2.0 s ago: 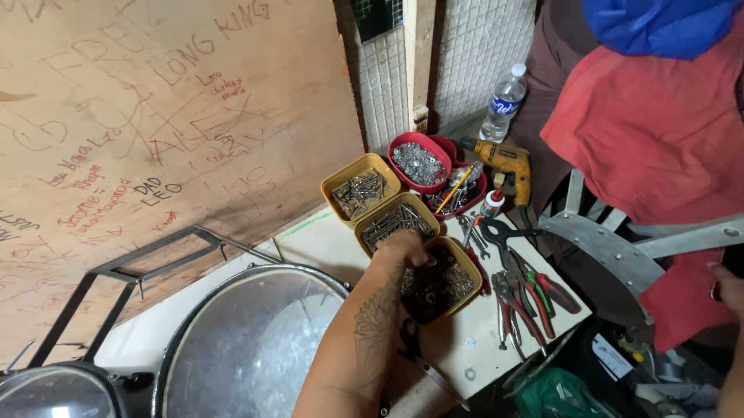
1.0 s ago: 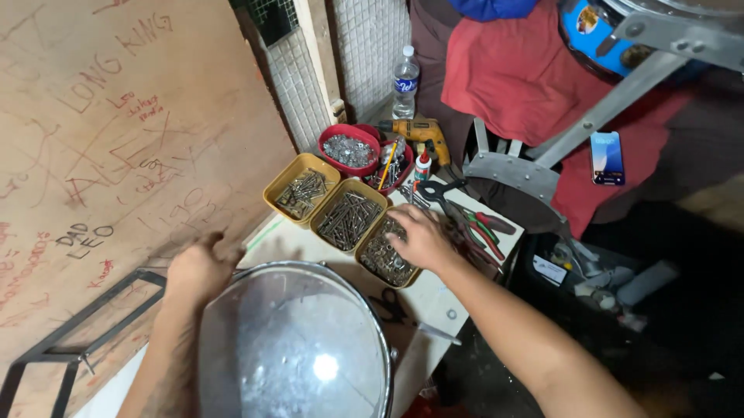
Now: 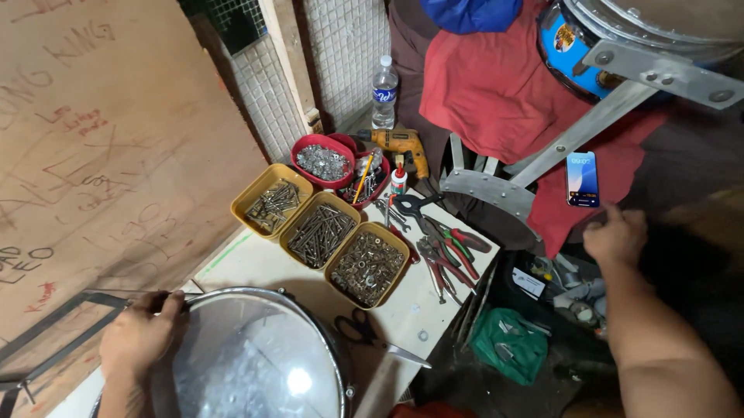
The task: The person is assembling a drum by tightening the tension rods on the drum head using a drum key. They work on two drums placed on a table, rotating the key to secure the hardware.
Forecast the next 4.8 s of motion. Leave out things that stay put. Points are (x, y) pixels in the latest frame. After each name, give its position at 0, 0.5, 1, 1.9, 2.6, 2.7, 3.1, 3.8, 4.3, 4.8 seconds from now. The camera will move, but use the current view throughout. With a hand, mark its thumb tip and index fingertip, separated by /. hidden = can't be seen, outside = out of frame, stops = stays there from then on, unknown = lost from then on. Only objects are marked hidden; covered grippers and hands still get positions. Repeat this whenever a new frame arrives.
small metal drum key: (188, 297) (193, 295) hidden hidden outside outside outside outside outside outside
left hand: (180, 294)/(167, 300) (182, 293)/(170, 297) (63, 357)/(45, 356) outside outside outside outside outside outside outside
right hand: (595, 222)/(600, 202) (585, 224)/(589, 195) (569, 253)/(577, 228) outside outside outside outside outside outside outside

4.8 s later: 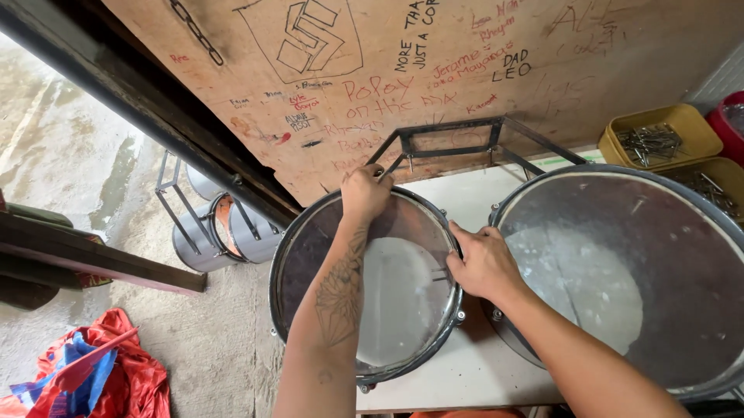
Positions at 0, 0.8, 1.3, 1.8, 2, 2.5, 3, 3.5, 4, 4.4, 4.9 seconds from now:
small metal drum key: (379, 174) (365, 185) (346, 192) (339, 187) (336, 190) (344, 187) (376, 187) (433, 215) (433, 218) (438, 221) (427, 224)
left hand: (386, 178)/(382, 173) (376, 181)/(352, 187) (356, 200)/(351, 187) (337, 195)/(348, 181) (337, 196)/(342, 186) (348, 188)/(347, 183) (383, 190)/(381, 186) (432, 213)/(432, 208) (429, 221)/(425, 222) (429, 230)/(428, 225) (441, 339)/(423, 313)
right hand: (451, 256)/(451, 228) (450, 258)/(447, 228) (449, 259)/(444, 231) (451, 259)/(446, 229) (448, 260)/(445, 229) (449, 261)/(444, 228) (449, 260)/(445, 229) (447, 259)/(446, 231) (446, 252)/(447, 229) (453, 245)/(450, 230) (423, 233)/(436, 212)

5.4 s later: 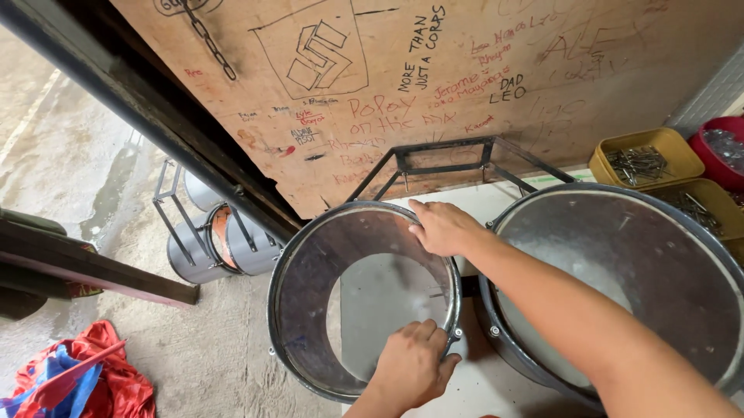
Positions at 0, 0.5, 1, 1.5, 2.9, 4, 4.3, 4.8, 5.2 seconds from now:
small metal drum key: (435, 214) (439, 195) (444, 212) (440, 225) (439, 233) (447, 236) (442, 235) (441, 234) (430, 233)
left hand: (457, 357)/(438, 351) (453, 351)/(432, 351) (452, 353)/(436, 337) (452, 350)/(433, 336) (452, 353)/(431, 337) (450, 353)/(437, 347) (454, 350)/(451, 324) stops
right hand: (411, 227)/(412, 200) (437, 201)/(437, 210) (439, 224)/(446, 208) (434, 249)/(441, 213) (428, 237)/(457, 238) (444, 242)/(445, 240) (444, 247)/(441, 225) (442, 250)/(428, 215) (423, 243)/(422, 211)

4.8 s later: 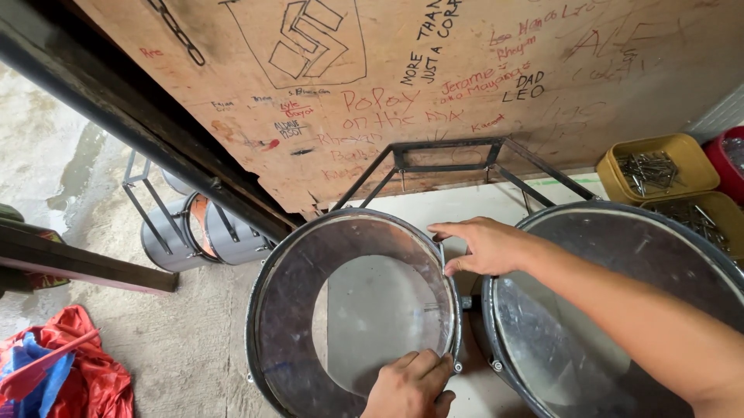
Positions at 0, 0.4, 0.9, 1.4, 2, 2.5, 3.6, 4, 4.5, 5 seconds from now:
small metal drum key: (442, 253) (430, 251) (416, 229) (428, 238) (442, 249) (442, 241) (443, 244) (440, 250) stops
left hand: (445, 392)/(452, 359) (442, 393)/(452, 362) (447, 396)/(453, 363) (449, 390)/(452, 360) (454, 390)/(450, 364) (455, 390)/(449, 363) (450, 385)/(439, 374) (448, 386)/(426, 383) stops
right hand: (444, 273)/(428, 230) (422, 265)/(421, 225) (415, 230)/(426, 238) (430, 214)/(432, 209) (440, 266)/(428, 234) (445, 247)/(429, 234) (427, 272)/(447, 230) (434, 257)/(447, 243) (432, 263)/(441, 239) (430, 255)/(449, 246)

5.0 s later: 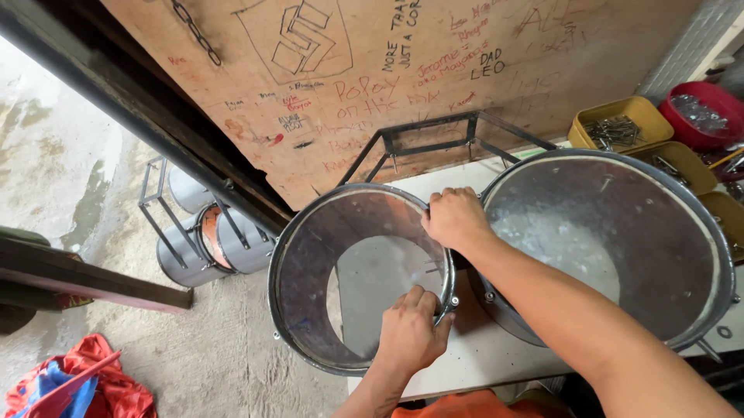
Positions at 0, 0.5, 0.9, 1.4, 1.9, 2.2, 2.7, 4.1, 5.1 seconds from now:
small metal drum key: (428, 209) (430, 208) (429, 209) (430, 209) (431, 209) (444, 214) (468, 222) (451, 297) (445, 295)
left hand: (450, 318)/(431, 313) (450, 318)/(429, 313) (449, 318)/(430, 314) (448, 319)/(432, 316) (435, 217)/(422, 222) (442, 204)/(433, 210) (473, 225)/(463, 222) (445, 313)/(446, 296) (437, 293)/(421, 292)
right hand: (423, 213)/(439, 205) (421, 218)/(452, 205) (423, 214)/(453, 214) (424, 211)/(440, 219) (442, 233)/(448, 221) (481, 233)/(478, 218) (485, 233)/(488, 222) (482, 236)/(483, 227) (479, 265)/(477, 232)

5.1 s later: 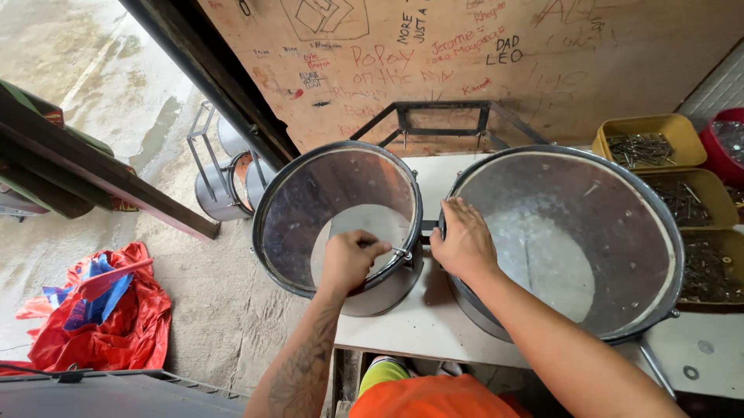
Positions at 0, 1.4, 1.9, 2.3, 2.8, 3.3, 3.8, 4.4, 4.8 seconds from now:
small metal drum key: (396, 251) hidden (419, 243) (413, 267) (394, 260) (401, 250) hidden hidden hidden
left hand: (388, 246)/(377, 244) (430, 267)/(436, 259) (438, 256)/(433, 244) (422, 279)/(397, 254) (387, 264)/(390, 253) (400, 243)/(382, 249) (416, 246)/(407, 230) (414, 249)/(416, 227) (413, 238)/(413, 232)
right hand: (434, 232)/(444, 204) (443, 218)/(442, 203) (434, 223)/(440, 204) (432, 230)/(442, 203) (434, 233)/(443, 205) (438, 227)/(446, 203) (440, 224)/(445, 204) (445, 216)/(444, 203) (449, 218)/(443, 202)

